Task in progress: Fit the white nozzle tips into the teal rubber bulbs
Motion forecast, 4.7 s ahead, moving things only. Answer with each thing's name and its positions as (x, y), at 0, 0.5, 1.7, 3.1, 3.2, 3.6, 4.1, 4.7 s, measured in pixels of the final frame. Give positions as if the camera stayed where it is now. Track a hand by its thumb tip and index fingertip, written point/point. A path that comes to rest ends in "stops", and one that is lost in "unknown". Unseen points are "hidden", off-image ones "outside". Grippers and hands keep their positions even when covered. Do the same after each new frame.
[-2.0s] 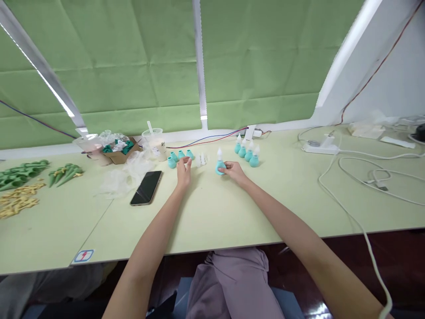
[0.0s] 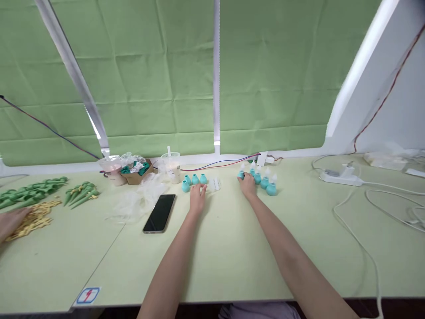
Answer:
left hand: (206, 185)/(207, 188) (207, 186)/(209, 188) (209, 189)/(210, 187) (213, 188)/(215, 186) (214, 189)/(216, 187) (214, 189)/(216, 187) (213, 190)/(214, 186) (211, 192)/(209, 186)
right hand: (239, 178)/(242, 174) (242, 177)/(245, 172) (215, 188)/(213, 183) (223, 186)/(221, 185) (223, 185)/(221, 185) (223, 186)/(222, 185) (226, 183)/(223, 181) (218, 182)/(218, 182)

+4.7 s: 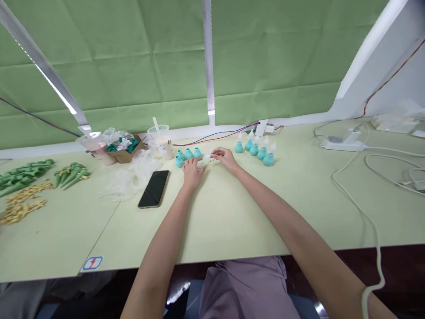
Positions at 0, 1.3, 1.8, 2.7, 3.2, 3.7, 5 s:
white nozzle base: (205, 162) (208, 164) (213, 167) (218, 168) (223, 171) (225, 171) (226, 172)
translucent white nozzle tip: hidden hidden (217, 167) (221, 168) (226, 171) (228, 171) (229, 173)
left hand: (204, 167)/(203, 160) (212, 166)/(211, 161) (215, 170)/(214, 166) (219, 170)/(221, 165) (221, 169)/(226, 167) (223, 170)/(227, 168) (224, 172)/(228, 169)
right hand: (211, 156)/(211, 156) (218, 159)/(216, 159) (218, 164)/(218, 164) (222, 168)/(222, 168) (227, 171)/(225, 169) (228, 171)/(228, 170) (227, 173)/(228, 171)

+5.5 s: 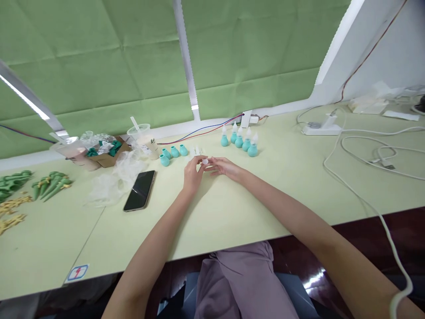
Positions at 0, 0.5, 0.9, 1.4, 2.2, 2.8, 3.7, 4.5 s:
white nozzle base: (205, 162) (199, 160) (187, 162) (185, 161) (190, 161) (186, 162) (196, 166) (204, 167)
translucent white nozzle tip: (208, 162) (211, 159) (229, 155) stops
left hand: (207, 164)/(207, 159) (209, 166)/(207, 158) (187, 166)/(185, 158) (183, 167)/(183, 159) (191, 161)/(192, 159) (189, 159)/(189, 157) (198, 162)/(200, 166) (206, 165)/(207, 167)
right hand: (210, 158)/(204, 161) (213, 155)/(212, 156) (229, 154)/(227, 153) (199, 164)/(196, 158) (199, 152)/(195, 154) (207, 155)/(205, 153) (206, 160)/(204, 158) (207, 163)/(205, 165)

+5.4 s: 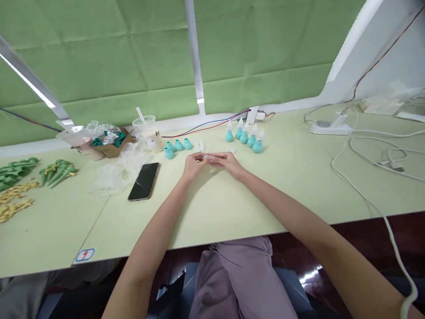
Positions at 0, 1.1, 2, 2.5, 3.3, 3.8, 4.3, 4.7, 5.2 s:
white nozzle base: (206, 158) (208, 158) (209, 159) (208, 160) (208, 159) (209, 157) (212, 159) stops
translucent white nozzle tip: (233, 152) hidden hidden (221, 147) (214, 158) (214, 155) (215, 158) stops
right hand: (211, 158)/(206, 154) (213, 157)/(208, 154) (212, 159)/(209, 156) (221, 148)/(217, 147) (215, 154)/(216, 155) (215, 155)/(216, 152) (215, 158)/(219, 157) (218, 163)/(223, 160) (216, 160)/(221, 158)

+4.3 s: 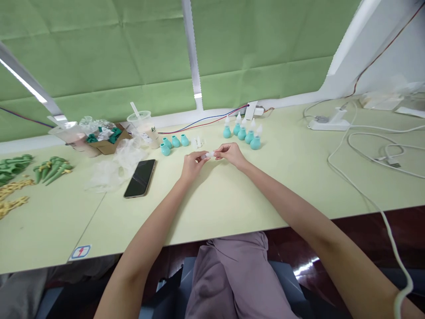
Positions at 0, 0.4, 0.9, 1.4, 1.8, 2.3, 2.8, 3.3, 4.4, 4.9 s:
teal rubber bulb: (165, 150) (165, 150) (165, 150) (165, 150) (162, 151) (188, 150) (203, 158) (203, 157) (207, 161) (203, 157)
white nozzle base: (209, 155) (213, 157) (212, 155) (217, 153) (215, 156) (215, 155) (211, 154) (209, 153) (212, 159) (210, 155)
left hand: (211, 158)/(209, 154) (212, 160)/(214, 158) (211, 158)/(213, 155) (202, 154)/(199, 142) (167, 152)/(166, 148) (192, 153)/(190, 151) (208, 161)/(209, 155) (209, 158)/(209, 153) (208, 163)/(213, 150) (210, 157)/(206, 140)
right hand: (212, 155)/(216, 153) (215, 160)/(220, 157) (213, 156)/(218, 154) (216, 150)/(217, 151) (214, 153)/(215, 154) (215, 152)/(215, 153) (213, 153)/(213, 150) (212, 154)/(210, 152) (214, 159)/(210, 157) (213, 152)/(211, 141)

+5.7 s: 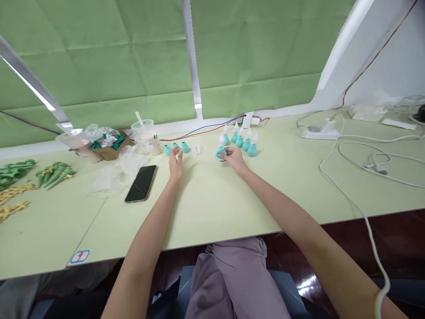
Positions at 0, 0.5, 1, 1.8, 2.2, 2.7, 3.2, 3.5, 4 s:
teal rubber bulb: (220, 154) (221, 152) (220, 157) (229, 144) stops
white nozzle base: (222, 144) (222, 142) (218, 148) (230, 136) stops
translucent white nozzle tip: (222, 139) (223, 137) (218, 142) (230, 132) stops
left hand: (181, 150)/(179, 147) (175, 151)/(177, 152) (179, 152)/(182, 154) (182, 152)/(186, 156) (184, 153)/(189, 157) (185, 153)/(189, 157) (185, 154)/(190, 157) (185, 154)/(190, 157) (194, 158)/(194, 155)
right hand: (216, 155)/(219, 152) (217, 155)/(221, 151) (218, 157)/(221, 154) (228, 146)/(230, 143) (228, 145)/(231, 142) (227, 144)/(235, 136) (205, 150)/(201, 145) (198, 151)/(196, 150) (193, 158)/(195, 158)

